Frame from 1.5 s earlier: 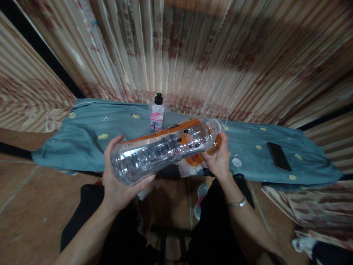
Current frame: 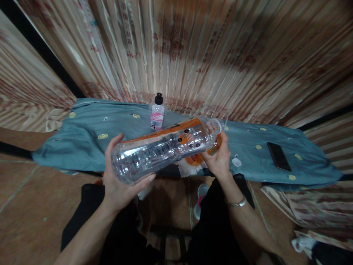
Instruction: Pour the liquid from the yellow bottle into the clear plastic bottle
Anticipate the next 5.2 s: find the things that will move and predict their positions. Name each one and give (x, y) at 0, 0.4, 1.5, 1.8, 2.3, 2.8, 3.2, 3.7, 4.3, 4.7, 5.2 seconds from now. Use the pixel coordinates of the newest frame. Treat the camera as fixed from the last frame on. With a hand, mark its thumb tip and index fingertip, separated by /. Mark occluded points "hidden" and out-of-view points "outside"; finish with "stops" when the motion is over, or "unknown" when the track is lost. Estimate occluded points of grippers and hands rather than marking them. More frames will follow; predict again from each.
left hand: (156, 172)/(123, 135) (156, 172)/(125, 139) (158, 174)/(131, 142) (155, 173)/(131, 143) (156, 169)/(135, 142) (155, 169)/(134, 143) (154, 170)/(135, 142) (155, 170)/(135, 141) (154, 170)/(132, 141) (154, 171)/(130, 140) (153, 171)/(127, 141)

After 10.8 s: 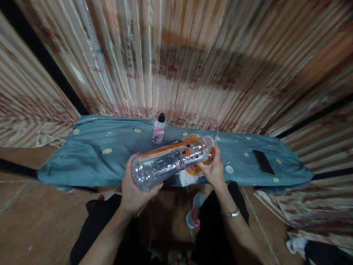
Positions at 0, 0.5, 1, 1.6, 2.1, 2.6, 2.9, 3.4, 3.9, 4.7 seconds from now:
right hand: (196, 160)/(210, 143) (196, 159)/(211, 142) (196, 159)/(210, 143) (196, 160)/(210, 143) (196, 159)/(210, 143) (196, 160)/(210, 144) (195, 158)/(210, 143) (196, 159)/(211, 142) (199, 156)/(207, 138) (195, 152)/(202, 143)

